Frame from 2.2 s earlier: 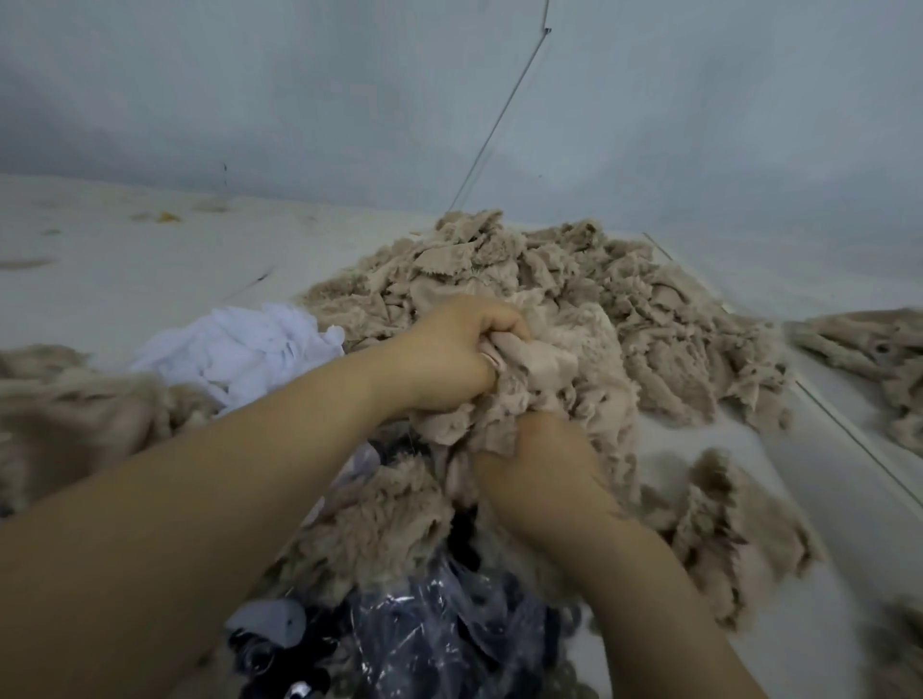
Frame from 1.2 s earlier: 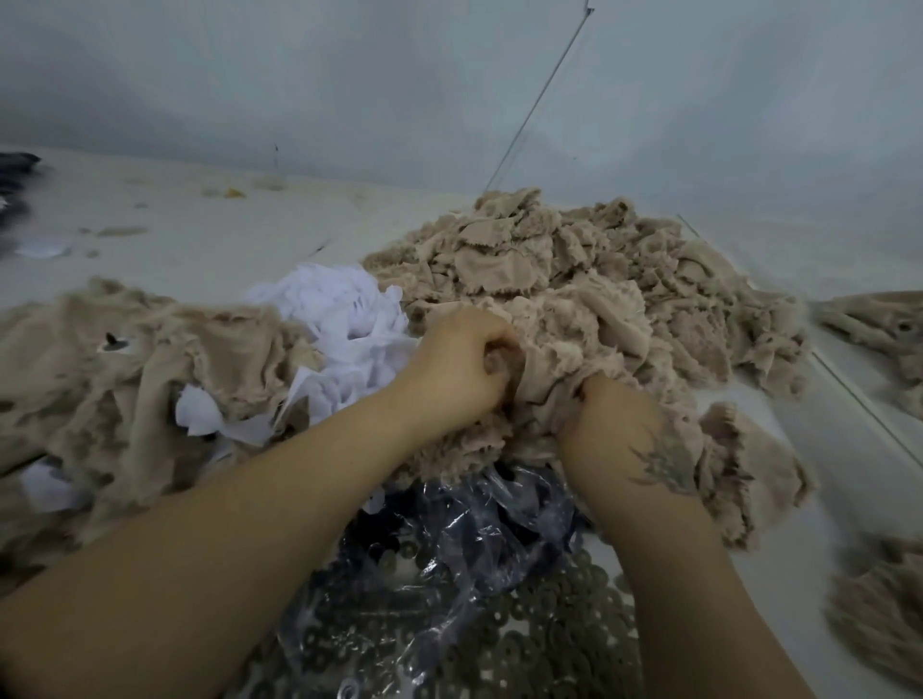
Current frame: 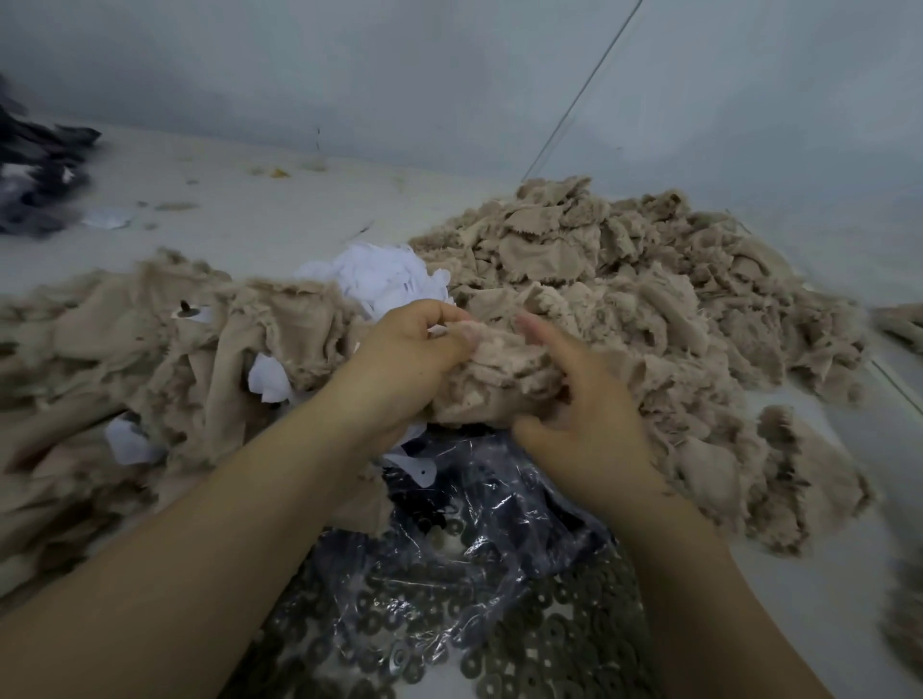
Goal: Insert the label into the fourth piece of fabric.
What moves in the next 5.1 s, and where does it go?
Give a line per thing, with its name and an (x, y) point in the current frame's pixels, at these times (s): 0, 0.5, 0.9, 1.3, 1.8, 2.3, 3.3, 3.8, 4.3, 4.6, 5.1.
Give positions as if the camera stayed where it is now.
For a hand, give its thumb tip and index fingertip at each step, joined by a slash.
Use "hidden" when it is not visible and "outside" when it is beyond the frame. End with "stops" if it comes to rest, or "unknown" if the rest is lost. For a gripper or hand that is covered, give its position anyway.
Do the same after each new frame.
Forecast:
beige plush fabric piece: (493, 375) (518, 397) (506, 417) (469, 488) (414, 534) (393, 537) (431, 525) (419, 523) (412, 523) (408, 530) (414, 555)
left hand: (471, 328)/(480, 333) (485, 389)/(485, 352) (458, 388)/(452, 402) (416, 457)/(441, 449) (365, 480)/(395, 457) (381, 553)/(393, 445) (372, 430)/(372, 456) (392, 432)/(373, 453) (374, 419)/(381, 466) (378, 419)/(379, 465) (399, 438)/(396, 478)
right hand: (510, 415)/(504, 323) (545, 351)/(540, 351) (550, 364)/(529, 366) (471, 390)/(462, 437) (464, 408)/(447, 427) (430, 436)/(387, 448) (437, 441)/(406, 441) (450, 411)/(398, 430) (446, 419)/(399, 431) (436, 422)/(399, 430) (410, 449)/(378, 450)

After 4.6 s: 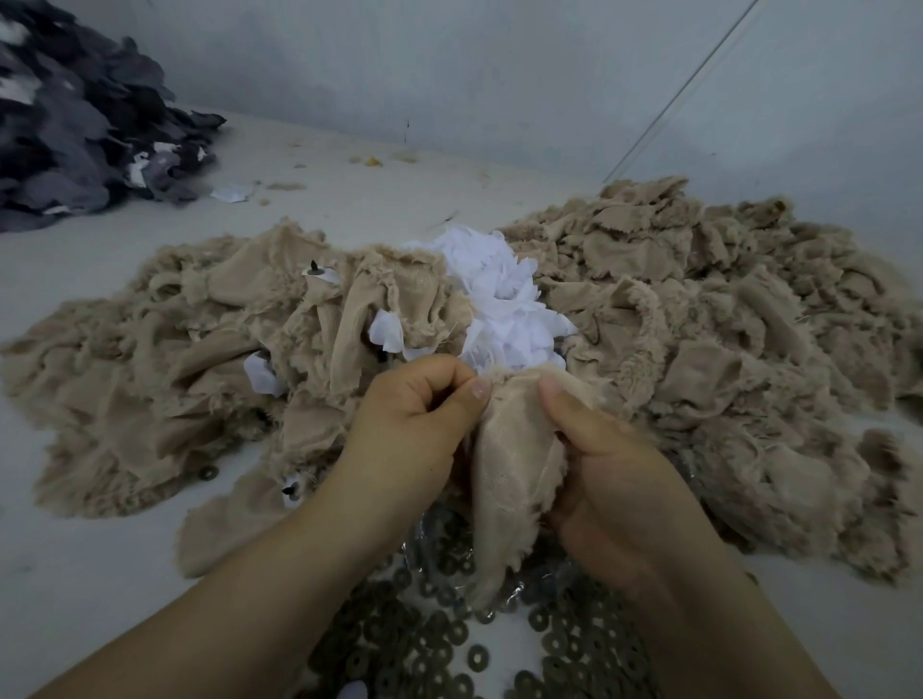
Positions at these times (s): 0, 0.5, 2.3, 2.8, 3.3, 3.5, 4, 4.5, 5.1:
beige plush fabric piece: (513, 468) (520, 488) (527, 483) (532, 480) (537, 482) (536, 482) (539, 480) stops
left hand: (481, 376)/(478, 417) (502, 394)/(501, 426) (497, 402)/(494, 432) (504, 400)/(501, 427) (508, 403)/(508, 428) (507, 405)/(508, 430) (519, 405)/(515, 431) stops
right hand: (537, 383)/(494, 392) (511, 405)/(473, 408) (622, 430)/(626, 445) (630, 425)/(624, 429) (626, 445)/(647, 463) (654, 413)/(657, 426) (541, 441)/(525, 435) (539, 424)/(519, 426) (534, 391)/(524, 423)

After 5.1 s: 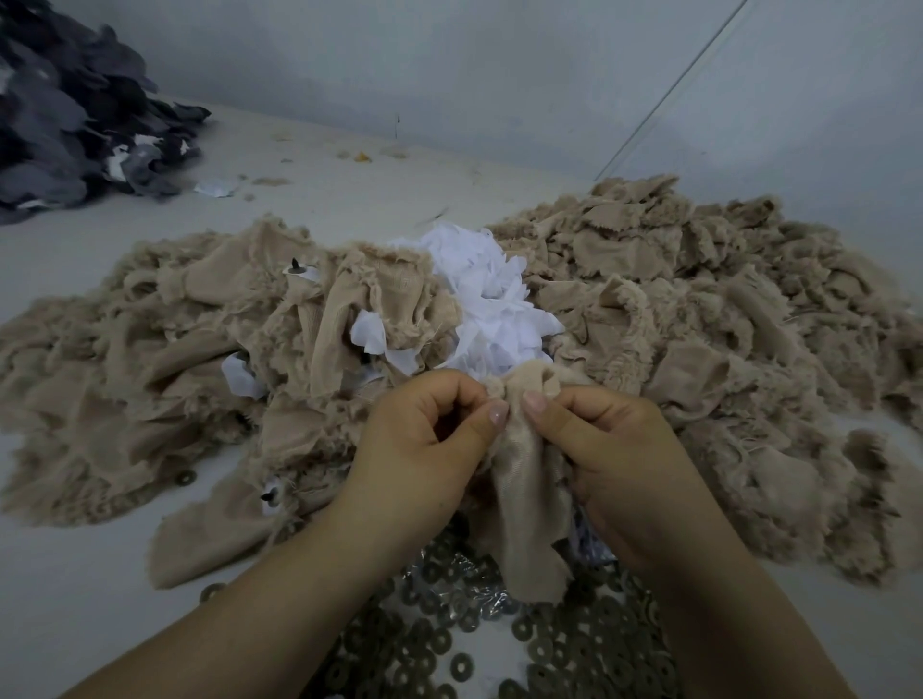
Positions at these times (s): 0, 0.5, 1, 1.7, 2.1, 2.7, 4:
black plastic stud: hidden hidden hidden hidden hidden (511, 421) (540, 420)
left hand: (503, 403)/(495, 431) (503, 423)/(493, 434) (515, 427)/(502, 439) (499, 412)/(503, 441) (504, 411)/(503, 437) (515, 430)/(501, 445) (630, 604)/(655, 605)
right hand: (518, 394)/(509, 427) (512, 404)/(523, 454) (515, 410)/(530, 436) (520, 410)/(533, 386) (519, 408)/(520, 392) (514, 409)/(517, 400) (536, 405)/(541, 402)

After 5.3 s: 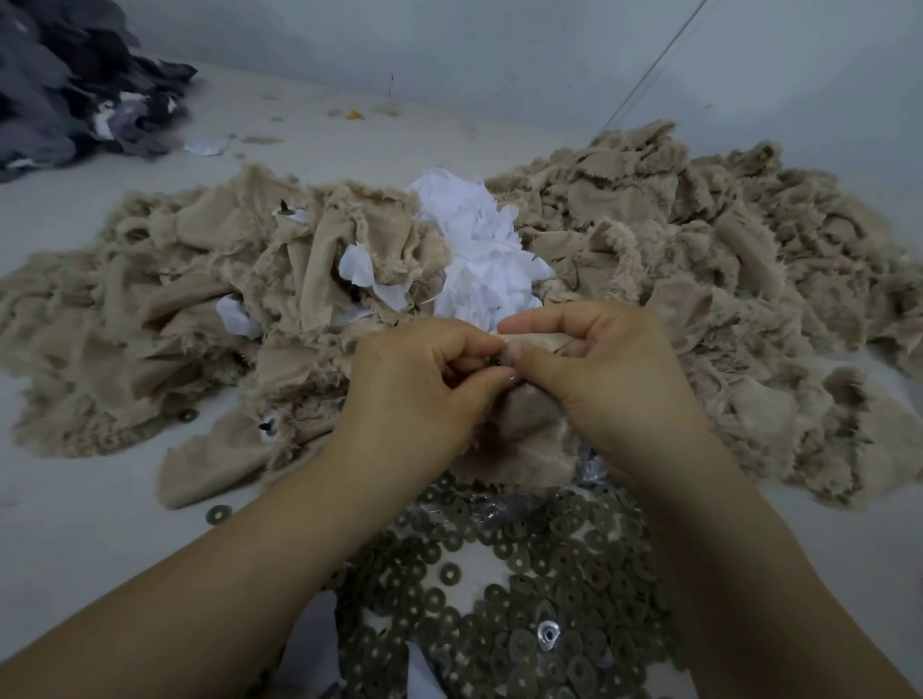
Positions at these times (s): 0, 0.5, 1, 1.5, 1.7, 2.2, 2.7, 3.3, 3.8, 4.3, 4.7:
beige plush fabric piece: (519, 425) (515, 426) (513, 429) (510, 409) (484, 400) (493, 392) (485, 410) (378, 367) (422, 403) (438, 409) (468, 402)
metal washer: (503, 357) (505, 343) (506, 330) (507, 318) (504, 312) (501, 306) hidden hidden hidden hidden hidden
clear plastic bag of dark parts: (519, 497) (519, 497) (519, 497) (519, 497) (519, 497) (519, 497) (519, 497) (481, 455) (494, 466) (508, 477) (508, 477)
left hand: (514, 364)/(519, 344) (509, 354)/(504, 353) (512, 363)/(508, 357) (510, 355)/(475, 354) (477, 323)/(469, 355) (463, 306)/(466, 348) (489, 319)/(477, 351) (361, 293)/(366, 318) (421, 333)/(414, 358) (437, 328)/(430, 358) (463, 335)/(459, 351)
right hand: (510, 349)/(505, 333) (504, 346)/(490, 342) (507, 352)/(486, 340) (515, 324)/(512, 307) (514, 329)/(530, 307) (527, 307)/(508, 311) (478, 331)/(439, 346) (493, 350)/(485, 387) unknown

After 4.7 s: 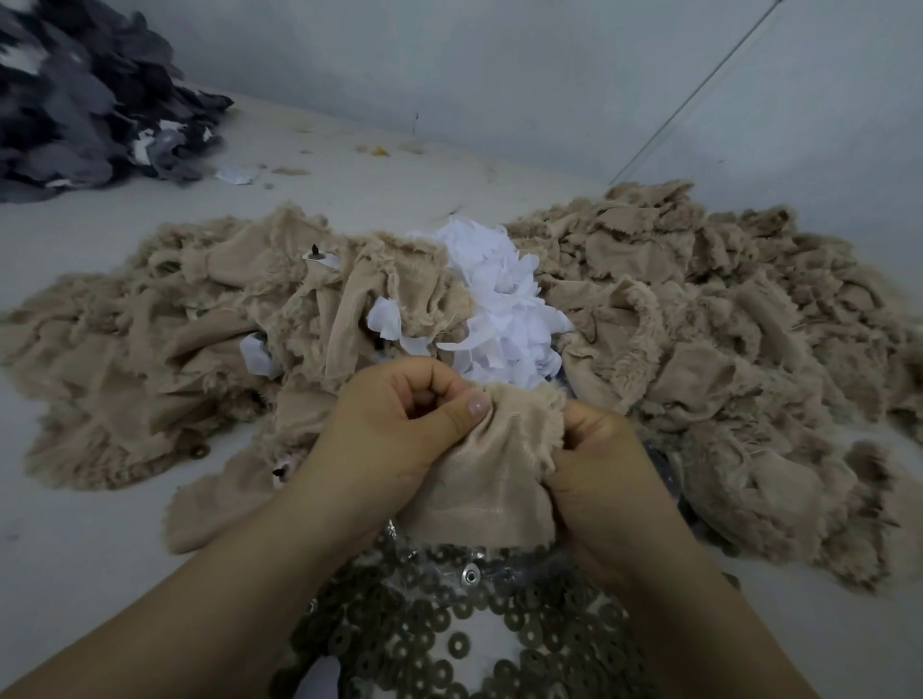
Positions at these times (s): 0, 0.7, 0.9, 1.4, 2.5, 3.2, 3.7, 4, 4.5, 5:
beige plush fabric piece: (490, 468) (499, 461) (507, 455) (510, 463) (520, 461) (523, 459) (529, 465) (525, 491) (504, 488) (542, 491)
white fabric label: hidden hidden hidden hidden hidden hidden hidden hidden (534, 366) (472, 573)
black plastic stud: hidden hidden hidden hidden hidden hidden (515, 427) (512, 437) (513, 440) (509, 452)
left hand: (490, 403)/(484, 417) (497, 407)/(498, 420) (491, 413)/(487, 428) (494, 404)/(496, 424) (517, 413)/(508, 420) (508, 407)/(503, 422) (498, 416)/(492, 418) (496, 437)/(519, 429) (514, 339)/(517, 365) (543, 481)/(524, 522)
right hand: (493, 428)/(480, 417) (503, 427)/(489, 419) (524, 398)/(498, 438) (515, 406)/(503, 424) (520, 418)/(500, 408) (523, 414)/(514, 405) (522, 428)/(556, 343) (519, 439)/(512, 409) (513, 436)/(519, 371) (500, 454)/(511, 423)

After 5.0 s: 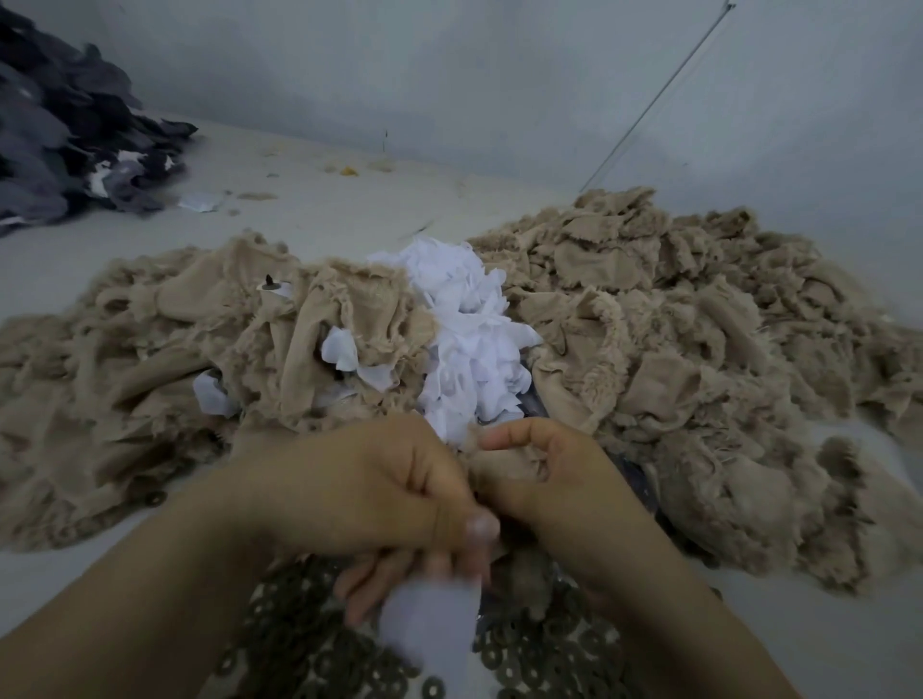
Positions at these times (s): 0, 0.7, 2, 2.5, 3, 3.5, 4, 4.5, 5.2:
beige plush fabric piece: (512, 519) (475, 529) (479, 528) (482, 521) (474, 532) (464, 544) (471, 536) (486, 518) (476, 535)
white label with hole: hidden hidden hidden hidden hidden hidden (526, 380) (503, 360) (523, 391)
black plastic stud: (477, 479) (472, 498) (485, 484) (486, 478) (469, 495) (466, 513) (472, 494) (492, 466) (481, 474)
left hand: (502, 515)/(486, 560) (482, 379)/(474, 406) (449, 364)/(479, 348) (485, 409)/(482, 413) (485, 390)/(520, 387) (499, 339)/(508, 351) (500, 377)/(537, 360) (475, 343)/(473, 385) (497, 392)/(491, 414)
right hand: (468, 482)/(477, 448) (486, 487)/(468, 412) (483, 471)/(468, 448) (486, 463)/(475, 450) (482, 486)/(472, 407) (480, 509)/(456, 489) (489, 487)/(465, 413) (490, 456)/(503, 383) (488, 467)/(475, 409)

